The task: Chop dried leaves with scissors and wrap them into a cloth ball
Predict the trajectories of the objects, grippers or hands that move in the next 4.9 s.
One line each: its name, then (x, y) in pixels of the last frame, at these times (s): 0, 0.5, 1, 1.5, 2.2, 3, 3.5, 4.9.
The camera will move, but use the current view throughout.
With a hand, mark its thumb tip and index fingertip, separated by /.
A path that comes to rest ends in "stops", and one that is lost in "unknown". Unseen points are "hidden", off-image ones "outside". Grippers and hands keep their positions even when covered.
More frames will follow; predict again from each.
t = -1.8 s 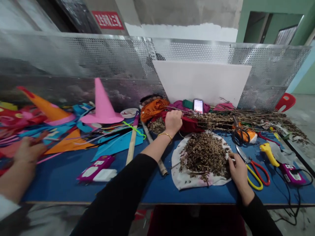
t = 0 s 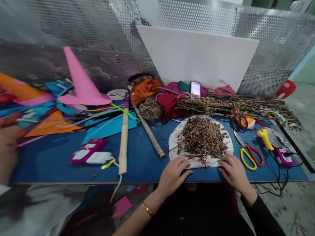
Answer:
round patterned cloth: (201, 157) (201, 156) (201, 154) (189, 150) (196, 146) (195, 144) (196, 143) (198, 146)
heap of chopped dried leaves: (202, 138) (202, 138) (202, 138) (202, 138) (202, 138) (202, 138) (202, 138) (204, 125)
left hand: (192, 169)/(191, 166) (189, 152)/(189, 154) (187, 151)/(189, 153) (213, 151)/(214, 144) (210, 144)/(215, 144) (221, 146)/(221, 144) (219, 139)/(223, 139) (222, 137)/(218, 139)
right hand: (221, 166)/(218, 163) (225, 154)/(223, 155) (219, 160)/(216, 161) (219, 145)/(217, 146) (230, 142)/(230, 143) (228, 137)/(228, 138) (228, 137)/(229, 137) (230, 135)/(230, 136)

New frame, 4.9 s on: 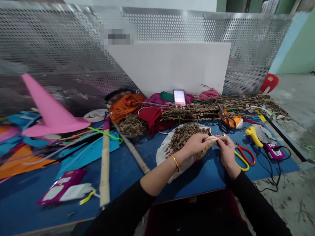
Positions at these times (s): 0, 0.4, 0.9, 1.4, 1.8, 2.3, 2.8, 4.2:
round patterned cloth: (186, 157) (190, 154) (192, 154) (190, 154) (192, 153) (191, 156) (189, 156) (191, 152)
heap of chopped dried leaves: (184, 136) (183, 135) (183, 135) (180, 152) (182, 150) (181, 152) (179, 152) (174, 132)
left hand: (210, 142)/(207, 146) (209, 139)/(213, 139) (209, 139)/(211, 142) (197, 127)/(203, 126) (203, 129)/(204, 131) (204, 131)/(206, 135) (199, 134)/(194, 137) (202, 133)/(204, 134)
right hand: (218, 139)/(219, 140) (216, 140)/(216, 140) (207, 141)/(205, 130) (206, 137)/(203, 133) (207, 137)/(205, 130) (205, 135)/(201, 130) (205, 133)/(202, 131) (201, 134)/(197, 131)

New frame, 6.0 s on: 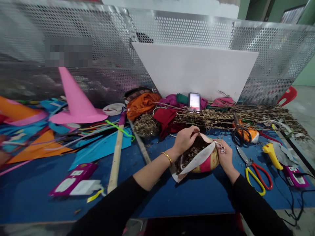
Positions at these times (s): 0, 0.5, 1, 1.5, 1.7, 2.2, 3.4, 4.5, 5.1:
round patterned cloth: (201, 159) (202, 162) (204, 160) (205, 160) (205, 160) (204, 160) (207, 157) (206, 154) (206, 153)
heap of chopped dried leaves: (193, 150) (201, 144) hidden hidden hidden hidden hidden hidden hidden
left hand: (197, 133)/(200, 133) (208, 150)/(208, 140) (204, 144)/(205, 145) (209, 147)/(207, 145) (205, 143)/(204, 145) (210, 146)/(208, 136) (213, 144)/(213, 143) (203, 143)/(203, 146) (204, 147)/(204, 147)

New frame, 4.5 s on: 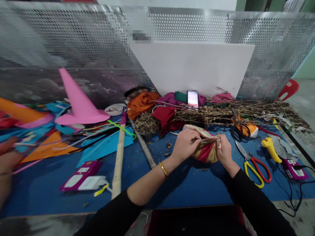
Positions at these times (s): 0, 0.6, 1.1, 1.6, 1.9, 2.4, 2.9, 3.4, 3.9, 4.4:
round patterned cloth: (204, 149) (204, 149) (205, 150) (204, 150) (205, 153) (206, 159) (205, 150) (206, 148) (211, 146) (212, 146)
left hand: (201, 139)/(201, 142) (202, 143)/(202, 143) (202, 137)/(205, 129) (202, 139)/(200, 138) (207, 142)/(205, 141) (215, 144)/(214, 145) (195, 145)/(190, 138) (181, 136)/(178, 138) (175, 138)/(169, 139) (171, 144)/(174, 143)
right hand: (217, 140)/(214, 140) (217, 140)/(213, 141) (216, 141)/(212, 141) (216, 141)/(212, 141) (216, 141)/(213, 139) (211, 148)/(212, 142) (216, 142)/(215, 147) (218, 142)/(220, 147) (221, 140)/(224, 145) (222, 139)/(224, 145)

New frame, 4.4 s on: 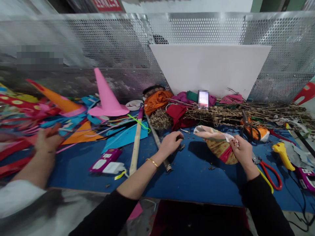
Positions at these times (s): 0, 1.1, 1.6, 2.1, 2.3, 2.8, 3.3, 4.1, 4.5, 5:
round patterned cloth: (220, 146) (221, 146) (220, 146) (220, 145) (220, 145) (220, 145) (233, 134) (236, 132) (235, 133) (233, 134)
left hand: (182, 140)/(184, 139) (185, 141)/(190, 140) (189, 141)/(190, 138) (174, 133)/(176, 133) (176, 132)/(170, 132) (170, 134)/(169, 139) (190, 138)/(189, 140) (212, 134)/(212, 133) (217, 144)/(216, 144) (195, 138)/(195, 137)
right hand: (231, 140)/(233, 146) (231, 140)/(233, 145) (231, 140)/(233, 144) (231, 140)/(233, 144) (231, 140)/(233, 145) (231, 140)/(234, 145) (246, 135)/(249, 142) (251, 133)/(255, 143) (250, 133)/(253, 142) (247, 134)/(249, 141)

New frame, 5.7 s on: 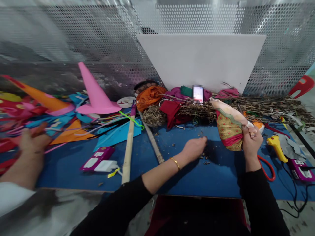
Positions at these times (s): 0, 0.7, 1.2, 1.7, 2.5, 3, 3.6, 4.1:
round patterned cloth: (231, 127) (225, 130) (225, 129) (226, 129) (239, 122) (235, 124) (233, 125) (230, 126)
left hand: (203, 143)/(202, 143) (155, 129)/(156, 130) (186, 146)/(186, 147) (207, 156)/(200, 142) (234, 187)/(236, 161) (216, 165)/(216, 141) (224, 159)/(219, 148) (200, 130)/(201, 135)
right hand: (245, 127)/(248, 135) (239, 128)/(243, 136) (238, 129)/(241, 137) (239, 129)/(244, 137) (256, 125)/(256, 134) (250, 126)/(250, 132) (247, 126)/(247, 130) (243, 127)/(244, 134)

